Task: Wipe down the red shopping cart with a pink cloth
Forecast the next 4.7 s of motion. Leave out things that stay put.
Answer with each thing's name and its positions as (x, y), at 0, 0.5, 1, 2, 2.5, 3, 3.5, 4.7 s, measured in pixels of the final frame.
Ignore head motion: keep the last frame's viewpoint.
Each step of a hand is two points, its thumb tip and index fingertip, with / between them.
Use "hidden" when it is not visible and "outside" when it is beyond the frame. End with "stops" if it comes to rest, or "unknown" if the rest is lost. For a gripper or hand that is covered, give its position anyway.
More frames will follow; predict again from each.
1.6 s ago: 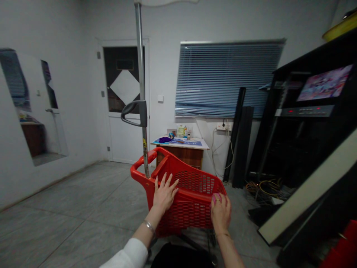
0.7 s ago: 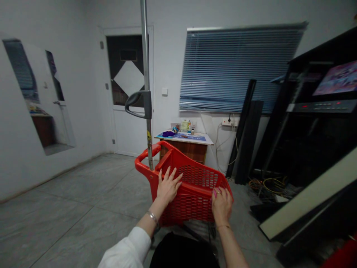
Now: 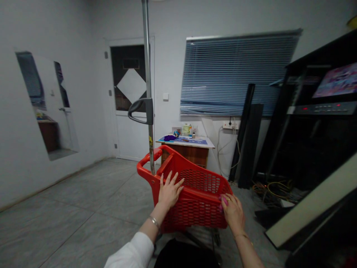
pink cloth: (226, 200) (196, 192) (229, 202) (211, 193) (209, 193) (212, 195) (206, 193) (193, 192)
right hand: (222, 199)/(220, 195) (194, 190)/(194, 188) (226, 203)/(223, 199) (207, 191)/(207, 187) (204, 193)/(206, 188) (209, 193)/(208, 190) (204, 192)/(204, 187) (191, 192)/(190, 186)

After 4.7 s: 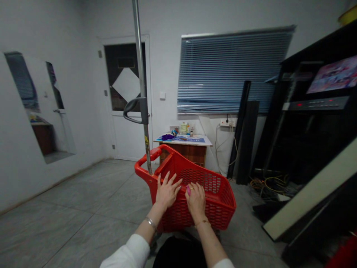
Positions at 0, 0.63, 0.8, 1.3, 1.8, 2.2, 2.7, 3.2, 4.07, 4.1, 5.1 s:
pink cloth: (191, 191) (228, 201) (218, 198) (206, 195) (210, 194) (201, 192) (219, 197) (209, 193) (205, 192) (209, 193) (214, 194)
right hand: (189, 190)/(188, 185) (224, 199)/(224, 196) (214, 197)/(213, 192) (204, 196)/(202, 188) (207, 195)/(205, 189) (199, 192)/(197, 186) (215, 195)/(214, 190) (207, 194)/(205, 188) (203, 193)/(202, 187) (207, 193)/(206, 187) (212, 195)/(210, 189)

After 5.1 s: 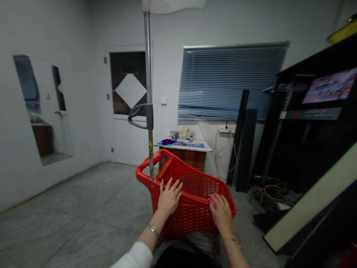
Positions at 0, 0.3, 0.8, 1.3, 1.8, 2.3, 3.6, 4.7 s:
pink cloth: (214, 201) (226, 204) (200, 198) (226, 205) (214, 201) (206, 199) hidden (228, 205)
right hand: (212, 202)/(211, 196) (223, 205)/(222, 199) (198, 198)/(197, 191) (222, 205)/(221, 199) (212, 202)/(209, 196) (204, 199)/(203, 194) unknown

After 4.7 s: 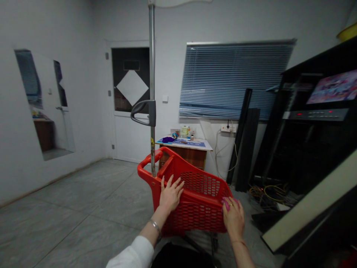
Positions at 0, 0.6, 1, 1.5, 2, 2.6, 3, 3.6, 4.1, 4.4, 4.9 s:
pink cloth: (228, 204) (207, 196) (227, 204) (202, 197) (226, 204) (219, 202) (225, 203) (215, 200) (216, 200) (203, 197) (203, 198)
right hand: (225, 204)/(223, 198) (205, 198)/(204, 192) (224, 203)/(223, 198) (200, 197)/(198, 190) (222, 203)/(221, 197) (216, 203)/(215, 197) (217, 203)/(216, 197) (212, 203)/(210, 195) (212, 200)/(210, 195) (197, 197)/(199, 192) (198, 201)/(199, 193)

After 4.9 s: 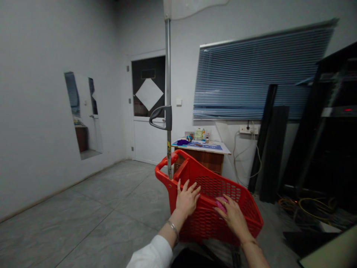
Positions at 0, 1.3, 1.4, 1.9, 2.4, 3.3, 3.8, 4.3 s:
pink cloth: (222, 204) (238, 204) (237, 204) (240, 204) (234, 206) (228, 204) stops
right hand: (216, 206)/(217, 199) (236, 204)/(237, 197) (233, 205)/(235, 198) (235, 204)/(239, 197) (229, 204)/(231, 198) (223, 203)/(227, 198) stops

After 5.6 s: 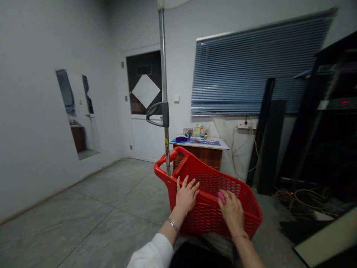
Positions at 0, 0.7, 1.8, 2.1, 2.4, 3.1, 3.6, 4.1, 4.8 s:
pink cloth: (223, 197) (228, 198) (217, 193) (222, 193) (221, 194) (212, 190) (228, 197) stops
right hand: (220, 197)/(220, 191) (220, 197)/(226, 192) (213, 192)/(214, 187) (219, 195)/(218, 189) (218, 194)/(217, 188) (207, 193)/(208, 186) (223, 195)/(223, 190) (225, 198)/(224, 192) (227, 198)/(227, 192)

